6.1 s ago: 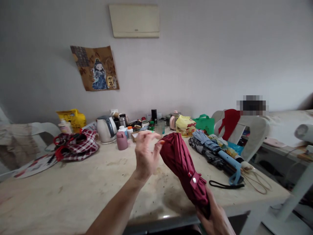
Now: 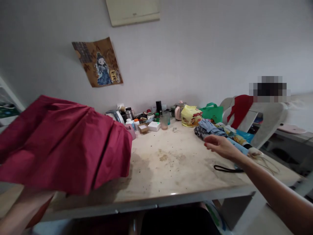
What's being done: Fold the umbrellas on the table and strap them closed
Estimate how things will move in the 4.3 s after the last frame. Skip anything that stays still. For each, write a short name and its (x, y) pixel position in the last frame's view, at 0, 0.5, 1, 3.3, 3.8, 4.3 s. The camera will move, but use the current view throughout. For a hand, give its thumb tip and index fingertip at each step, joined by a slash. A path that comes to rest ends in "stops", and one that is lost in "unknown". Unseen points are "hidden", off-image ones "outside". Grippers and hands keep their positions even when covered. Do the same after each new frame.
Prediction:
maroon umbrella: hidden (119, 157) (137, 154) (146, 153) stops
light blue umbrella: (218, 132) (218, 132) (214, 124) hidden hidden (77, 165)
dark camouflage umbrella: (202, 134) (202, 134) (202, 134) (202, 134) (216, 140) (213, 112)

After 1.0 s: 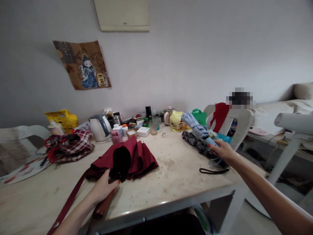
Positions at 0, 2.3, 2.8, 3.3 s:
maroon umbrella: (123, 163) (131, 161) stops
light blue umbrella: (198, 129) hidden hidden (47, 182)
dark camouflage umbrella: (200, 145) (200, 145) (201, 144) (196, 119)
right hand: (208, 145)/(210, 146) (151, 182)/(151, 177) (215, 161)/(219, 158) (189, 159)/(192, 156)

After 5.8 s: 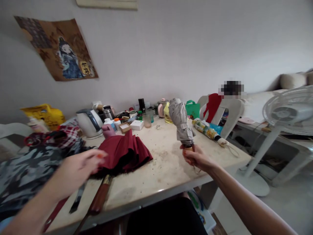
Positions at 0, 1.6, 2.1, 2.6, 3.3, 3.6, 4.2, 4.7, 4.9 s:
light gray umbrella with wooden handle: (181, 123) (37, 97) outside (19, 170) stops
yellow-green patterned umbrella: (206, 130) (206, 130) (206, 131) (201, 118) (143, 122) (171, 111) (187, 101) (167, 109) (184, 114)
left hand: (108, 154)/(109, 158) (83, 136)/(81, 144) (17, 195)/(5, 210) (57, 171)/(52, 174) (150, 131)/(152, 138) (134, 129)/(134, 135) (147, 144)/(145, 146) (153, 154)/(150, 156) (157, 159)/(155, 161)
right hand: (184, 153)/(183, 148) (146, 163)/(142, 158) (212, 140)/(218, 139) (204, 138)/(205, 137) (163, 135)/(163, 133) (176, 130)/(170, 131) (182, 126)/(186, 126) (175, 124)/(179, 125) (188, 109)/(189, 110)

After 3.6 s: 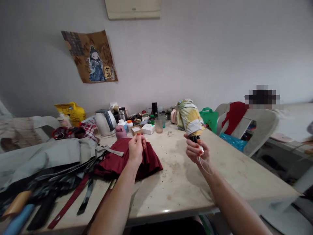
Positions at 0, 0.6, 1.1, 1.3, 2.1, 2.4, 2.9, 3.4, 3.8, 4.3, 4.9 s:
yellow-green patterned umbrella: (191, 119) (209, 109) (186, 117) (206, 124) (212, 122) (195, 142) (190, 175) (190, 181) (187, 171) (195, 140) hidden
left hand: (147, 134)/(146, 140) (159, 152)/(157, 154) (165, 164)/(161, 166) (170, 171)/(167, 172) (177, 161)/(174, 147) (169, 139)/(167, 130) (164, 142)/(168, 142) (177, 171)/(182, 174) (174, 191)/(184, 206) (194, 147)/(187, 158) unknown
right hand: (194, 141)/(186, 140) (200, 136)/(205, 136) (192, 133)/(196, 134) (210, 117)/(211, 120) (200, 158)/(196, 153) (197, 161)/(193, 166) (198, 148)/(199, 161) (185, 172)/(183, 182) (194, 175)/(186, 179) (196, 158)/(188, 168) (202, 166)/(209, 162)

